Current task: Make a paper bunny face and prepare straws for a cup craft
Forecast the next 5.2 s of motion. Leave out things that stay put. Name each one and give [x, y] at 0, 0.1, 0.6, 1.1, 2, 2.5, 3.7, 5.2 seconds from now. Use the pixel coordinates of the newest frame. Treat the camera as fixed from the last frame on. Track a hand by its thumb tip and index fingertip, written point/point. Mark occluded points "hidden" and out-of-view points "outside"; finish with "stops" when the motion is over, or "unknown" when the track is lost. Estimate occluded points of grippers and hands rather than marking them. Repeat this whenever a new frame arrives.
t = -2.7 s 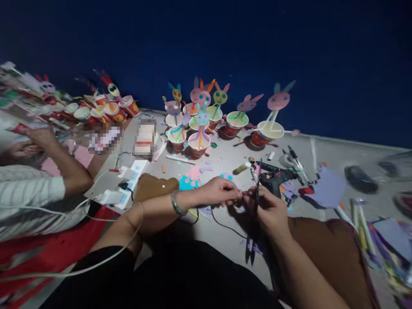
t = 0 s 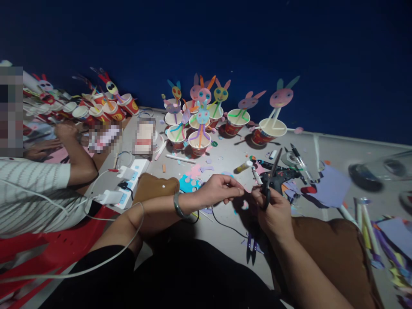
black-handled scissors: [270, 179] [269, 180] [265, 182] [267, 201] [263, 181] hidden [246, 199] [261, 183]
small pink paper piece: [247, 192] [248, 192] [248, 192] [237, 181] [245, 193] [246, 192] [238, 182] [243, 190]
left hand: [246, 192]/[243, 191] [247, 194]/[244, 192] [250, 194]/[243, 193] [240, 183]/[233, 183] [245, 194]/[241, 195] [248, 195]/[243, 193] [240, 181]/[237, 182] [239, 182]/[238, 188]
right hand: [251, 190]/[252, 196] [250, 190]/[252, 196] [247, 191]/[250, 197] [256, 206]/[258, 209] [242, 193]/[247, 198] unknown

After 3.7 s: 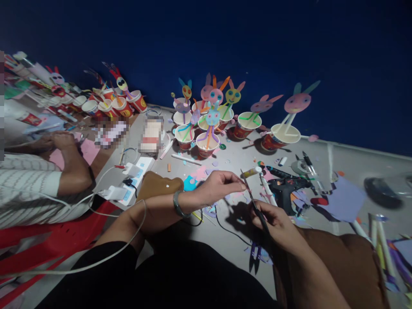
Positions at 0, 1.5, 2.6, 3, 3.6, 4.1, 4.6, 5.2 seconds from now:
black-handled scissors: [254, 206] [270, 191] [259, 197] [270, 192] [268, 193] [265, 194] [268, 194] [250, 201]
small pink paper piece: [247, 188] [251, 197] [248, 205] [254, 198] [255, 198] [254, 201] [253, 197] [245, 187]
left hand: [249, 188]/[246, 188] [248, 188]/[245, 194] [244, 211]/[245, 212] [255, 198]/[251, 198] [256, 198]/[253, 199] [254, 201]/[250, 199] [253, 197]/[249, 197] [247, 184]/[242, 184]
right hand: [245, 216]/[260, 222] [251, 199]/[253, 204] [243, 207]/[254, 212] [253, 200]/[253, 204] [248, 201]/[256, 209] [248, 202]/[255, 210] [248, 202]/[257, 207] [236, 212]/[254, 212]

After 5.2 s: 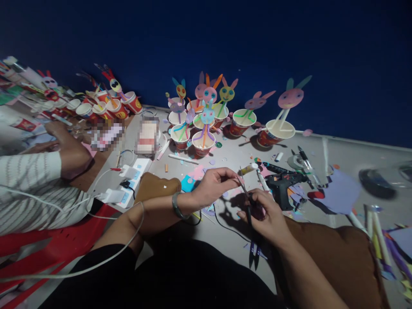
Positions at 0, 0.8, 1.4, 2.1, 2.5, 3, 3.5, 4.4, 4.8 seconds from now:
black-handled scissors: [247, 198] [249, 199] [249, 199] [251, 197] [252, 198] [254, 199] [298, 207] [326, 223] [317, 227]
small pink paper piece: [241, 184] [243, 183] [243, 183] [241, 182] [241, 183] [241, 183] [238, 179] [239, 187] [241, 195]
left hand: [243, 181]/[239, 181] [243, 183]/[238, 183] [245, 184]/[240, 183] [244, 184]/[238, 185] [243, 186]/[237, 185] [244, 186]/[238, 184] [240, 178]/[236, 178] [242, 190]/[235, 181] [240, 197]/[240, 195]
right hand: [234, 209]/[251, 209] [238, 210]/[256, 215] [239, 209]/[256, 215] [244, 209]/[264, 214] [245, 209]/[265, 215] [248, 208]/[264, 214] [294, 200]/[291, 214] [310, 219]/[327, 221] [253, 190]/[262, 181]

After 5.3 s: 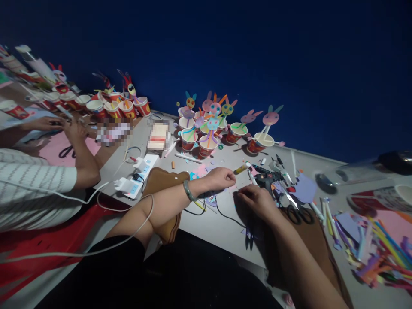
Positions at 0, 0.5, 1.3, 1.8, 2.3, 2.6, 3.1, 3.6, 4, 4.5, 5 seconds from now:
small pink paper piece: [236, 181] [236, 174] [245, 182] [242, 182] [242, 182] [242, 182] [242, 183] hidden hidden hidden hidden
yellow glue stick: [241, 169] [241, 169] [241, 169] [241, 169] [241, 169] [241, 169] [241, 169] [242, 169] [250, 168] [245, 175] [244, 174]
left hand: [232, 183]/[234, 183] [236, 172]/[233, 179] [249, 185]/[245, 181] [248, 183]/[240, 182] [248, 183]/[240, 182] [245, 182]/[240, 181] [243, 182]/[240, 183] [229, 203]/[232, 203] [223, 203]/[227, 198] [224, 198]/[227, 193] [217, 192]/[221, 191]
right hand: [239, 193]/[238, 195] [234, 192]/[234, 194] [246, 181]/[247, 186] [243, 181]/[244, 186] [243, 181]/[245, 188] [244, 181]/[245, 187] [243, 180]/[243, 186] [241, 169]/[245, 166] [245, 170]/[250, 170] [239, 176]/[241, 174] [238, 176]/[239, 174]

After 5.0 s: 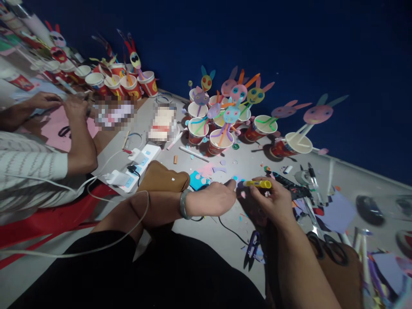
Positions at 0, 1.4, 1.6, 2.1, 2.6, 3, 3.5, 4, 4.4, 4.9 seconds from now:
yellow glue stick: [259, 184] [252, 185] [245, 184] [267, 184] [245, 184] [258, 186] [281, 182] [267, 176] [263, 166] [259, 169]
left hand: [221, 199]/[226, 197] [219, 196]/[223, 197] [222, 195]/[226, 195] [217, 195]/[221, 198] [220, 192]/[223, 195] [217, 193]/[220, 197] [215, 192]/[221, 197] [217, 191]/[221, 195] [221, 190]/[224, 192] [235, 186]/[236, 186]
right hand: [251, 185]/[252, 182] [247, 185]/[248, 184] [237, 186]/[237, 184] [256, 184]/[258, 184] [237, 186]/[237, 185] [249, 185]/[251, 184] [267, 179]/[273, 179] [259, 181]/[265, 175] [257, 167]/[264, 164] [262, 172]/[276, 162]

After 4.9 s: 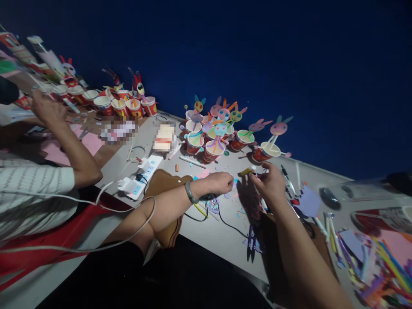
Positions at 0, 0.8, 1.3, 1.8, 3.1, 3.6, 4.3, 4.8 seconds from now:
small pink paper piece: hidden [241, 183] [238, 188] [236, 186] stops
left hand: [230, 186]/[231, 187] [242, 180]/[239, 183] [223, 188]/[223, 192] [224, 197]/[228, 192] stops
right hand: [250, 173]/[258, 165] [241, 184]/[242, 186] [238, 184]/[240, 190] [234, 182]/[239, 191] [232, 182]/[239, 191] [233, 182]/[239, 190] [232, 182]/[238, 191] [234, 184]/[236, 190]

